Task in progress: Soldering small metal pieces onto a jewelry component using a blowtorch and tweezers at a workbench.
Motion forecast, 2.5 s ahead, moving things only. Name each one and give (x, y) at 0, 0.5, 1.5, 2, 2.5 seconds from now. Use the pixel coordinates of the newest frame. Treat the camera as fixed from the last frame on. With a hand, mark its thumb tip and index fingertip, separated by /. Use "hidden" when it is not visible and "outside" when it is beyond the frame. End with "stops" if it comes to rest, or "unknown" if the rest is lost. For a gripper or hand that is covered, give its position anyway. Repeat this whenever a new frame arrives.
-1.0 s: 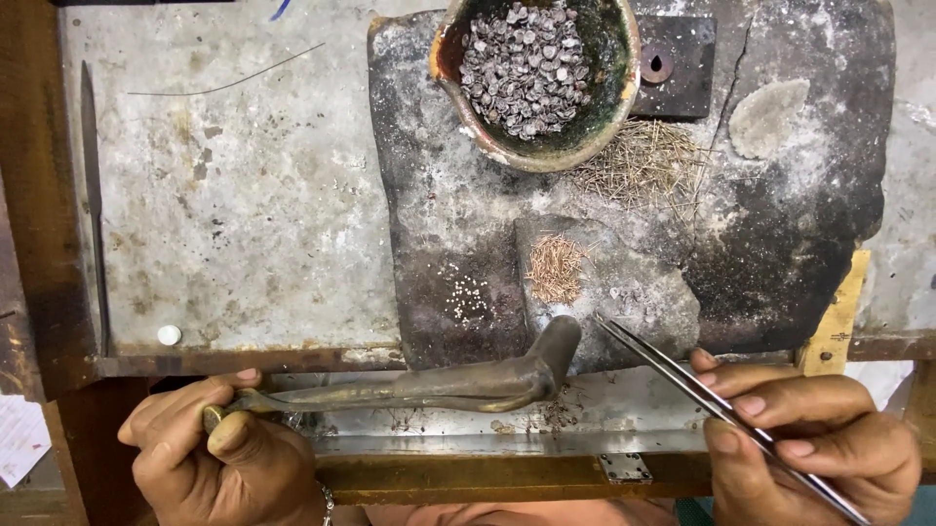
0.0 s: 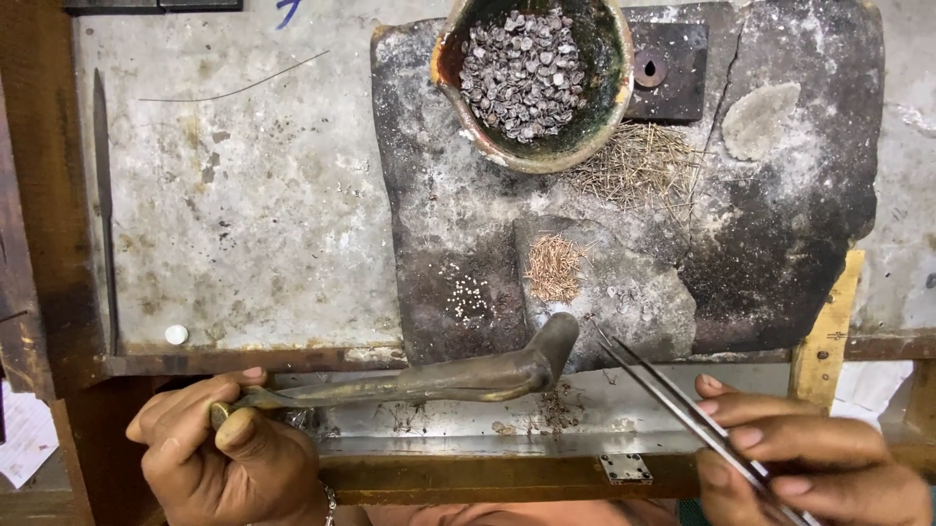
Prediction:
metal tweezers: (705, 427) (753, 404) (747, 405) (751, 410) (737, 414)
left hand: (238, 420)/(220, 400) (263, 412)/(239, 392) (266, 415)/(244, 390) (225, 423)/(214, 405) (241, 413)/(224, 393)
right hand: (714, 476)/(790, 481) (743, 403)/(798, 411) (741, 404)/(794, 420) (748, 415)/(806, 432) (734, 418)/(792, 436)

